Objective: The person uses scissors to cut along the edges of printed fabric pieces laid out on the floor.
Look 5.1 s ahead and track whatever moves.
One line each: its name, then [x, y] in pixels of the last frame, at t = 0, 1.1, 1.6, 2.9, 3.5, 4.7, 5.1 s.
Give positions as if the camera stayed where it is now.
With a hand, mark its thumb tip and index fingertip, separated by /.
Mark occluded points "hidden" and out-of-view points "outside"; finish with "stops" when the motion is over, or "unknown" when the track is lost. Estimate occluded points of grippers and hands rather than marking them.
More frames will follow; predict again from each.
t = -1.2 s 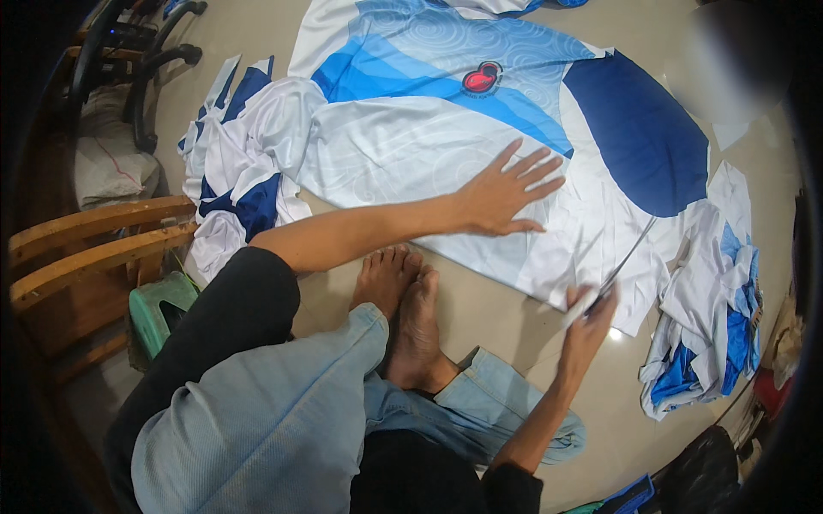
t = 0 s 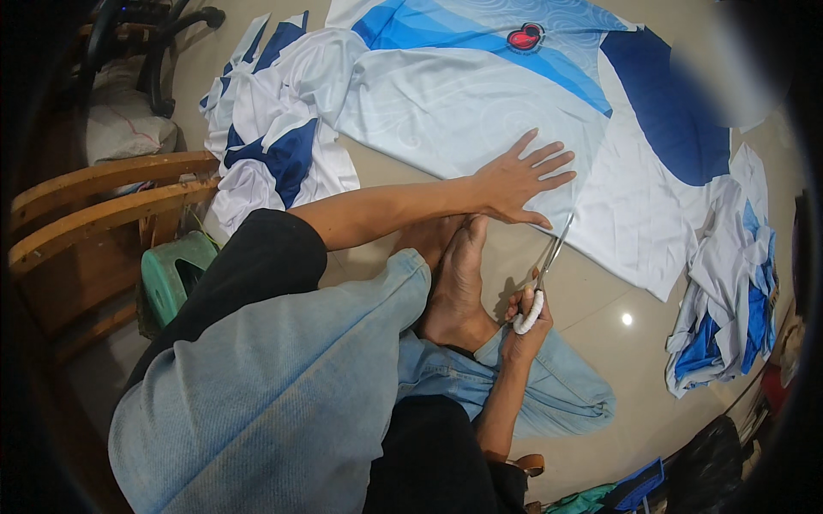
white-handled scissors: [540, 276] [550, 262] [559, 243] [582, 209] [591, 193] [604, 165] [677, 222]
right hand: [528, 286]/[528, 276] [532, 270]/[540, 256] [544, 249]/[549, 239] [568, 211]/[568, 205] [578, 193]/[575, 188] [590, 163]/[587, 164] [654, 233]/[677, 225]

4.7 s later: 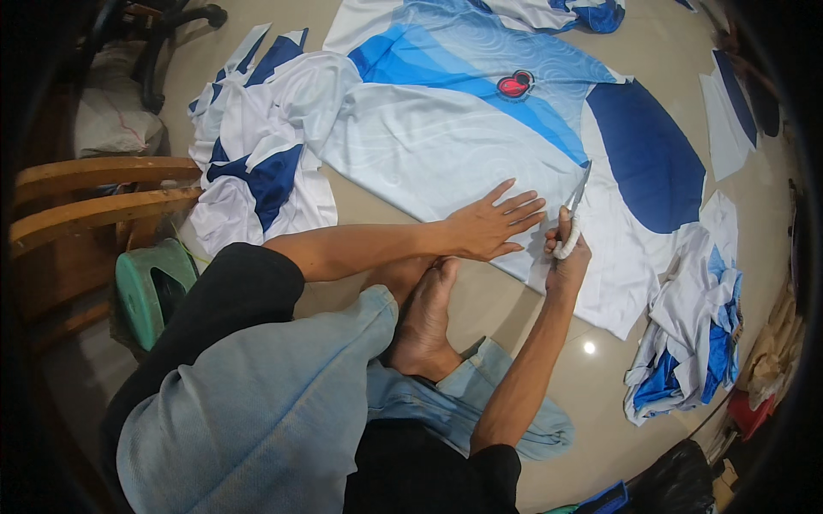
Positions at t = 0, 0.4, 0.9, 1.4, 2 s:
white-handled scissors: [574, 212] [640, 266] [566, 357] [643, 237] [533, 298]
blue and white printed fabric sheet with red logo: [512, 144] [512, 147] [488, 182] [499, 176] [493, 172]
left hand: [520, 249]/[541, 215] [476, 162]/[475, 115] [405, 205]/[415, 162] [517, 99]/[522, 67] [512, 237]/[517, 166]
right hand: [560, 210]/[557, 210] [617, 276]/[640, 268] [558, 347]/[586, 341] [625, 245]/[650, 243] [528, 309]/[524, 290]

